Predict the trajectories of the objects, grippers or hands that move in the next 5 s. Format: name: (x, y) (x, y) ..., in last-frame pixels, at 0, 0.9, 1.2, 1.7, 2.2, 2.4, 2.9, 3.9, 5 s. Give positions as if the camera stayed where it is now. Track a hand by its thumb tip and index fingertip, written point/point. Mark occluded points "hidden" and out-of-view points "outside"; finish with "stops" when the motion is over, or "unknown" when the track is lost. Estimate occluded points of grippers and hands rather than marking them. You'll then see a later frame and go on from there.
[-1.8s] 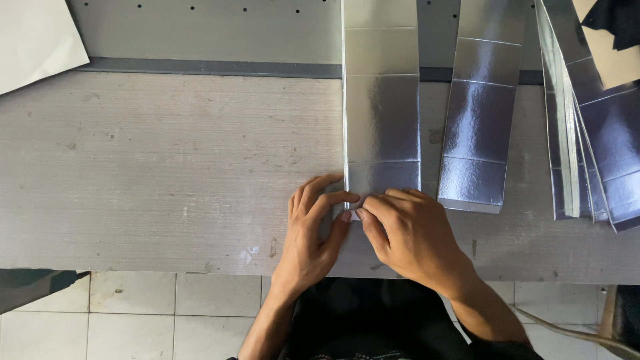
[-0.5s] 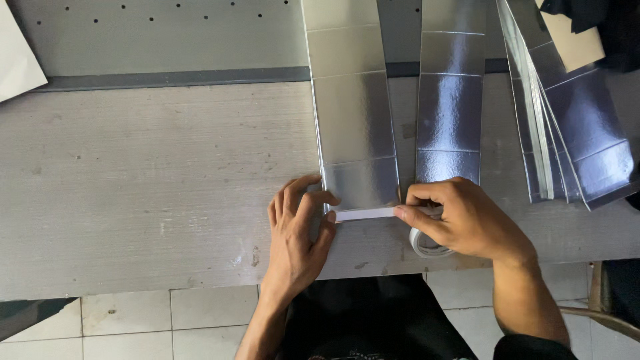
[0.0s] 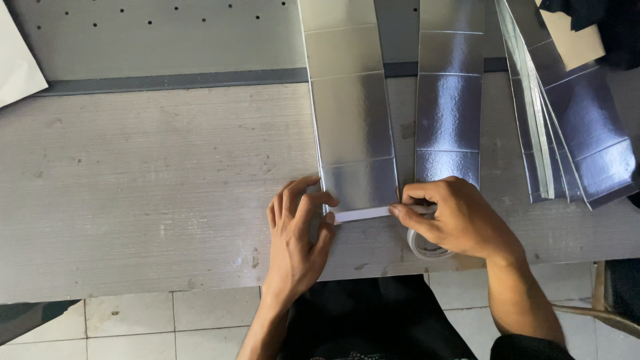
white tape roll: (430, 238) (429, 243) (428, 244) (460, 239) (503, 292) (527, 321) (446, 276) (364, 251) (429, 241)
creased silver cardboard strip: (348, 90) (348, 90) (348, 90) (348, 90) (354, 88) (427, 80) (443, 96) stops
left hand: (329, 218)/(334, 205) (330, 197)/(335, 184) (384, 200)/(385, 157) (394, 200)/(389, 155) (405, 228)/(408, 189) (481, 221)/(494, 185) (344, 233)/(349, 211) (319, 221)/(327, 206) (325, 224)/(335, 208)
right hand: (393, 209)/(423, 224) (392, 198)/(418, 225) (401, 194)/(418, 224) (508, 337)/(496, 284) outside/(502, 262) outside/(516, 306) (449, 272)/(453, 286) (334, 215)/(348, 226) (394, 214)/(430, 230)

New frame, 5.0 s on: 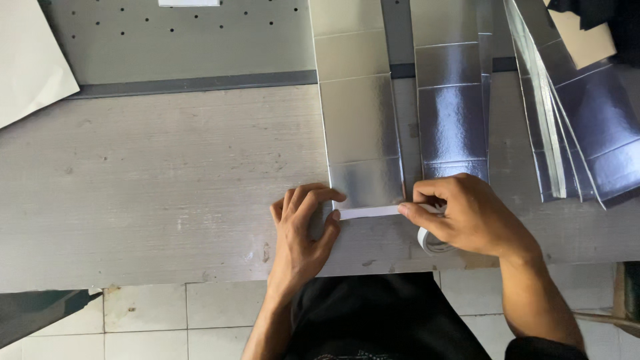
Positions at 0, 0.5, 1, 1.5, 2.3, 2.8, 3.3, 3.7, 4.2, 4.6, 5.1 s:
white tape roll: (436, 235) (437, 236) (435, 239) (437, 237) (445, 242) (517, 285) (505, 259) (508, 255) (491, 267) (495, 316) (470, 267)
creased silver cardboard strip: (356, 92) (356, 92) (356, 92) (356, 92) (356, 92) (356, 92) (370, 81) (457, 106) (462, 107) (462, 107) (461, 99)
left hand: (335, 217)/(344, 202) (337, 217)/(343, 201) (353, 212)/(344, 202) (388, 205)/(399, 173) (400, 202)/(402, 157) (408, 214)/(405, 166) (399, 218)/(415, 188) (490, 246)/(515, 207) (358, 231)/(371, 219) (319, 210)/(310, 184) (325, 209)/(316, 183)
right hand: (402, 208)/(437, 224) (403, 207)/(433, 223) (400, 208)/(429, 223) (398, 206)/(433, 217) (418, 187)/(427, 223) (600, 301)/(512, 259) (607, 242)/(515, 222) (613, 245)/(536, 225) (539, 260)/(538, 192) (460, 297)/(461, 205) (438, 228)/(434, 193)

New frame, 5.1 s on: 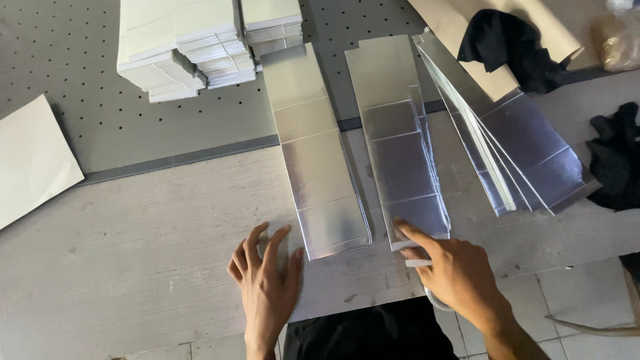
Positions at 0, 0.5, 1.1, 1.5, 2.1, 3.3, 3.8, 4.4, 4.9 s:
white tape roll: (442, 290) (440, 281) (424, 292) (431, 288) (446, 290) (429, 283) (408, 297) (409, 304) (401, 314)
creased silver cardboard strip: (395, 144) (397, 130) stops
left hand: (299, 253)/(288, 231) (300, 252)/(289, 230) (298, 251)/(289, 230) (297, 251)/(289, 229) (296, 250)/(289, 230) (287, 259)/(298, 227) (297, 259)/(298, 225) (294, 260)/(298, 227) (287, 279)/(291, 269)
right hand: (407, 257)/(398, 225) (416, 243)/(404, 208) (386, 264)/(396, 249) (392, 275)/(398, 251) (419, 263)/(404, 254) (409, 254)/(384, 220) (368, 277)/(366, 238) (365, 276)/(363, 241) (412, 296)/(390, 288)

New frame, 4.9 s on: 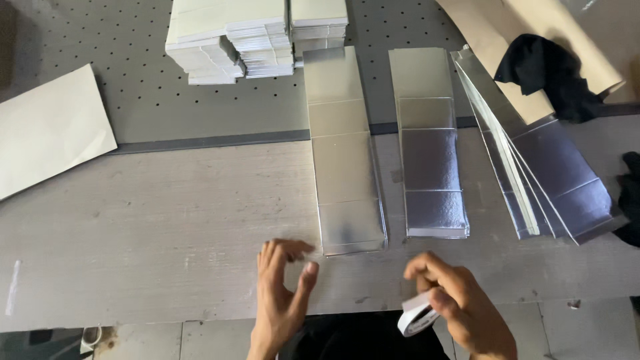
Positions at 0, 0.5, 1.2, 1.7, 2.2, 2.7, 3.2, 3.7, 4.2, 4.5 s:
white tape roll: (420, 314) (368, 324) (364, 290) (366, 289) (386, 280) (405, 269) (412, 274) stops
left hand: (311, 264)/(313, 257) (354, 310)/(339, 314) (309, 251)/(324, 237) (317, 246)/(324, 238) (320, 247)/(329, 240) (321, 248)/(330, 239) (325, 247)/(331, 241) (357, 245)/(336, 240) (325, 245)/(332, 233) (360, 241)/(371, 208)
right hand: (436, 295)/(408, 289) (356, 309)/(357, 326) (337, 247)/(342, 253) (338, 248)/(345, 254) (337, 245)/(347, 252) (381, 252)/(402, 262) (382, 244)/(399, 259) (378, 244)/(397, 257) (379, 245)/(396, 258) (389, 236)/(392, 257)

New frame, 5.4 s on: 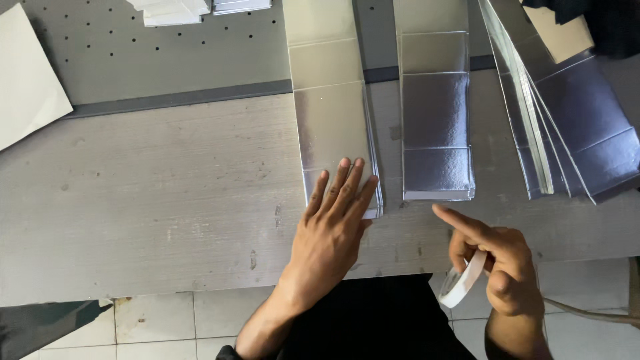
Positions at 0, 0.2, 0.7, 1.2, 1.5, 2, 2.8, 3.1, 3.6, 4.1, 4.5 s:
white tape roll: (463, 279) (485, 287) (487, 293) (479, 317) (450, 281) (462, 270) (409, 274) (379, 262) (352, 251) stops
creased silver cardboard strip: (329, 98) (335, 96) (333, 78) (455, 99) (450, 102) (434, 89) (443, 80) stops
creased silver cardboard strip: hidden hidden hidden (320, 100) (320, 100) (326, 98) (332, 99) stops
left hand: (365, 218)/(375, 178) (383, 224)/(388, 185) (366, 203)/(369, 168) (466, 238)/(489, 186) (355, 209)/(336, 163) (328, 206)/(318, 167) (322, 221)/(297, 166) (289, 220)/(317, 202) (290, 223)/(316, 206) (296, 222)/(316, 202) (314, 221)/(318, 205)
right hand: (504, 282)/(441, 211) (543, 284)/(455, 231) (526, 282)/(456, 252) (528, 325)/(453, 285) (451, 271)/(432, 252) (429, 207)/(448, 172) (406, 254)/(411, 267) (356, 242)/(368, 254) (325, 216)/(333, 224) stops

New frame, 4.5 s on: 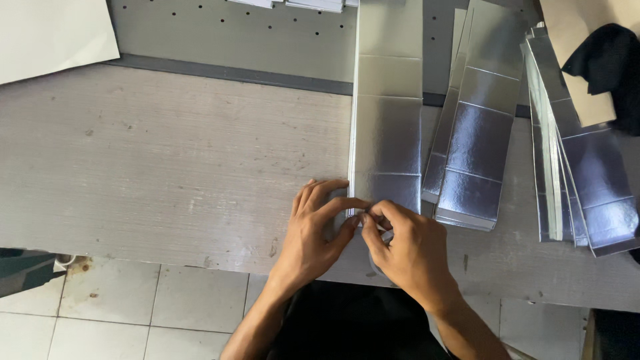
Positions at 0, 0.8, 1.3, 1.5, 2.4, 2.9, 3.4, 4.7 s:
white tape roll: (386, 255) (446, 258) (445, 261) (444, 261) (446, 261) (456, 333) (502, 309) (500, 328)
creased silver cardboard strip: (389, 109) (389, 109) (389, 109) (389, 109) (389, 109) (389, 109) (400, 109) (505, 126)
left hand: (358, 219)/(366, 204) (357, 221)/(368, 205) (358, 222)/(368, 207) (385, 224)/(371, 207) (412, 217)/(439, 175) (419, 216)/(436, 175) (419, 235)/(426, 193) (490, 270)/(523, 216)
right hand: (367, 218)/(373, 224) (412, 225)/(424, 239) (412, 223)/(423, 238) (407, 223)/(425, 236) (429, 217)/(429, 235) (430, 338)/(454, 340) (493, 304)/(486, 241) (507, 318)/(496, 327)

